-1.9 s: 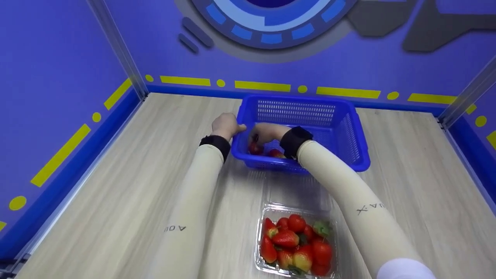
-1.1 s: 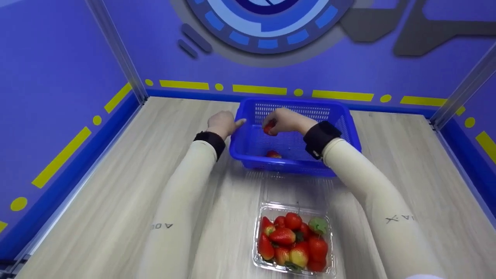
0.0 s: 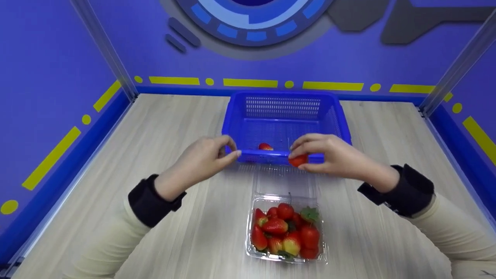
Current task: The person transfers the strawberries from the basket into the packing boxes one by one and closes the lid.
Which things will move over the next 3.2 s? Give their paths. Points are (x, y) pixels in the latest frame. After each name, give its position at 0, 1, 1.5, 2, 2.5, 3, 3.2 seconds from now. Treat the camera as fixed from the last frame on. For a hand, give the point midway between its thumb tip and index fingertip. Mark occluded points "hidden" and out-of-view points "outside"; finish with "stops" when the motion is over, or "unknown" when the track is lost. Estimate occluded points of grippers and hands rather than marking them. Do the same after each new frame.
round red fruit: (298, 160) (295, 223) stops
left hand: (240, 158) (255, 218) (257, 219) (252, 204) (234, 133) (230, 128) unknown
right hand: (297, 166) (297, 230) (297, 232) (297, 227) (288, 146) (269, 125) unknown

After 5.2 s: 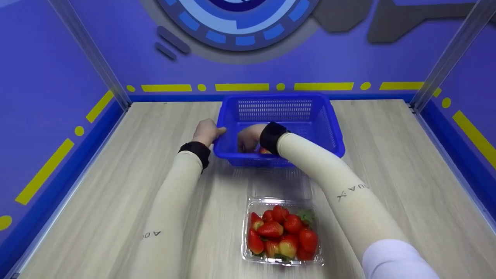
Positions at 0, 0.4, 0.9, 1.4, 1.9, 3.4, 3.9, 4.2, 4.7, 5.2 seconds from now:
round red fruit: hidden (252, 144) (261, 127) (265, 165) (263, 210) (262, 218) stops
left hand: (225, 136) (225, 133) (225, 123) (239, 161) (244, 205) (250, 215) (250, 215) (250, 215) (240, 185) (225, 123)
right hand: (253, 156) (254, 151) (260, 136) (264, 173) (263, 217) (263, 223) (264, 222) (264, 223) (269, 199) (270, 143)

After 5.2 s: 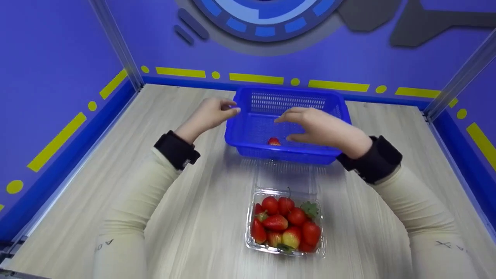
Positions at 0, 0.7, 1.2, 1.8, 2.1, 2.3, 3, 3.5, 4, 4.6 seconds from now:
red and yellow strawberry: (274, 142) (274, 142) (274, 142) (274, 141) (273, 139) (273, 139) (270, 141) (272, 137) (287, 126) hidden
left hand: (240, 111) (233, 117) (236, 123) (236, 120) stops
right hand: (284, 136) (280, 128) (278, 138) (276, 145) (275, 147) (276, 147) (272, 149) (276, 147) (286, 130) unknown

